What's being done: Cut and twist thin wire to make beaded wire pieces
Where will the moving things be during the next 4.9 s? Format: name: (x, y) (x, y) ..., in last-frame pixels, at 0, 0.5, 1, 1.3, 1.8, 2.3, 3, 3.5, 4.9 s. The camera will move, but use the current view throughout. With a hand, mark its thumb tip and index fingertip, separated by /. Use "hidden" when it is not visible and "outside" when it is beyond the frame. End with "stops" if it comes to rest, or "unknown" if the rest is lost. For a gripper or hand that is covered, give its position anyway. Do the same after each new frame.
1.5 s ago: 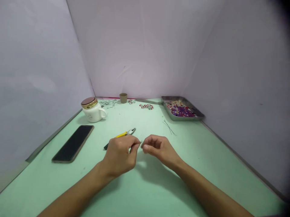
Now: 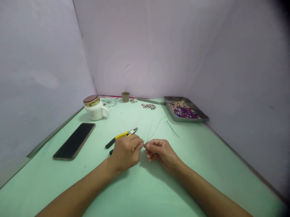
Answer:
yellow and black pliers: (124, 136) (124, 136) (124, 136) (124, 136) (124, 136) (124, 136) (124, 136) (124, 136) (135, 149)
thin twisted wire strands: (148, 139) (143, 142) (142, 139) (143, 142) (144, 143) (145, 141) (143, 142) (149, 137) (152, 134)
left hand: (139, 144)/(144, 147) (138, 147)/(142, 151) (138, 145)/(141, 149) (138, 146)/(142, 151) (140, 149)/(143, 154) (144, 147)/(145, 150) (144, 146)/(144, 147) (135, 134)/(134, 128) (119, 166)/(141, 155)
right hand: (146, 145)/(146, 149) (142, 148)/(144, 153) (140, 145)/(142, 151) (140, 147)/(143, 153) (142, 151)/(142, 156) (142, 158)/(143, 163) (145, 148)/(145, 154) (150, 140)/(150, 145) (153, 137)/(154, 142)

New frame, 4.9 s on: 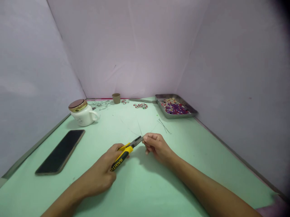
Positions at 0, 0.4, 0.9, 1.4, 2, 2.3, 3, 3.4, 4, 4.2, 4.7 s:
yellow and black pliers: (126, 153) (124, 152) (125, 153) (126, 153) (125, 153) (126, 153) (126, 153) (127, 154) (116, 144) (114, 139) (108, 141)
thin twisted wire strands: (142, 136) (141, 136) (141, 136) (141, 136) (139, 136) (140, 137) (142, 137) (141, 138) (145, 133) (143, 135) (138, 150)
left hand: (108, 174)/(131, 159) (106, 176)/(127, 162) (108, 177)/(123, 167) (110, 176)/(123, 168) (111, 173)/(123, 166) (111, 175)/(124, 167) (111, 178)/(125, 165) (111, 178)/(125, 169) (108, 161)/(118, 152) (115, 147)/(115, 143) (133, 151)/(139, 152)
right hand: (143, 138)/(145, 144) (143, 139)/(143, 144) (142, 140)/(144, 145) (142, 140)/(145, 146) (140, 142)/(142, 146) (141, 142)/(140, 146) (143, 142)/(142, 147) (143, 143)/(141, 147) (146, 137)/(145, 140) (144, 138)/(143, 142) (139, 150)/(139, 157)

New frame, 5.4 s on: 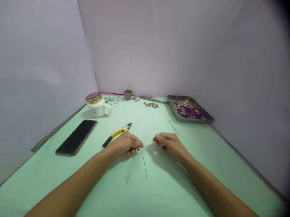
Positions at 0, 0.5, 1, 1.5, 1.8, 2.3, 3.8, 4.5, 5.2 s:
yellow and black pliers: (119, 133) (119, 133) (119, 133) (119, 133) (119, 133) (119, 133) (143, 145) (141, 140) (138, 139)
thin twisted wire strands: (142, 151) (142, 154) (130, 137) (145, 154) (146, 154) (150, 149) (165, 131) (159, 134) (160, 132)
left hand: (142, 143)/(142, 148) (143, 144)/(142, 148) (131, 136)/(130, 138) (146, 147)/(145, 140) (144, 150)/(147, 139) (137, 153)/(139, 154) (133, 162)/(148, 154) (132, 157)/(142, 152) (132, 156)/(141, 149)
right hand: (156, 135)/(155, 143) (145, 146)/(145, 154) (163, 145)/(168, 150) (147, 143)/(144, 150) (146, 147)/(146, 151) (149, 140)/(152, 144) (169, 128)/(170, 130) (164, 133)/(165, 135) (165, 131)/(166, 134)

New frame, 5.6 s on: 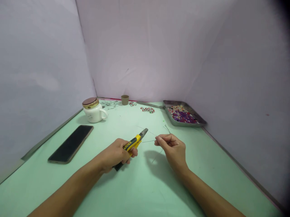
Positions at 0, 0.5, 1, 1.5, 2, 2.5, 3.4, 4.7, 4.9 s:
yellow and black pliers: (133, 143) (126, 135) (129, 138) (120, 130) (131, 139) (113, 126) (128, 138) (121, 132) (120, 131)
thin twisted wire strands: (155, 139) (158, 136) (158, 136) (158, 137) (155, 139) (156, 139) (154, 138) (168, 129) (163, 130)
left hand: (125, 161)/(135, 156) (117, 151)/(127, 145) (121, 154)/(130, 149) (116, 146)/(124, 141) (123, 155)/(132, 152) (109, 140)/(115, 135) (117, 154)/(124, 149) (115, 146)/(120, 141) (115, 146)/(120, 141)
right hand: (158, 138)/(160, 142) (164, 135)/(168, 138) (163, 135)/(167, 138) (163, 135)/(168, 139) (160, 137)/(164, 140) (162, 136)/(166, 140) (159, 146)/(159, 147) (170, 130)/(172, 133) (168, 131)/(170, 132)

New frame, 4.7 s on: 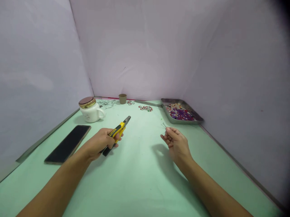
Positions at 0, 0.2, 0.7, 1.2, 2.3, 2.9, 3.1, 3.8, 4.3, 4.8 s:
yellow and black pliers: (118, 131) (117, 130) (140, 148) (138, 148) (133, 141) (117, 129) (123, 134) (126, 136) (128, 138) (129, 139)
thin twisted wire strands: (165, 127) (160, 128) (156, 133) (153, 133) (157, 132) (161, 131) (160, 132) (157, 134) stops
left hand: (112, 146)/(117, 140) (112, 146)/(117, 141) (130, 168)/(138, 161) (125, 163)/(132, 160) (123, 158)/(127, 153) (112, 146)/(116, 139) (113, 150)/(120, 143) (120, 152)/(123, 147) (118, 154)/(123, 147) (122, 155)/(128, 150)
right hand: (167, 128)/(169, 130) (165, 129)/(167, 130) (159, 134)/(161, 135) (154, 136)/(154, 139) (156, 135)/(157, 139) (159, 134)/(160, 139) (159, 134)/(160, 140) (156, 137)/(157, 143) stops

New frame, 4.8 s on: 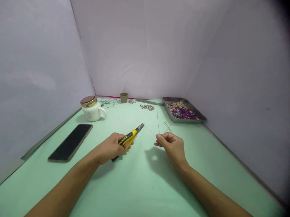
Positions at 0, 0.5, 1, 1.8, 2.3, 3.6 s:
yellow and black pliers: (130, 137) (127, 132) (126, 134) (110, 124) (139, 144) (130, 134)
left hand: (124, 153)/(129, 149) (117, 150)/(122, 143) (118, 150)/(121, 143) (111, 139)/(114, 132) (128, 162)/(134, 156) (122, 149)/(125, 144)

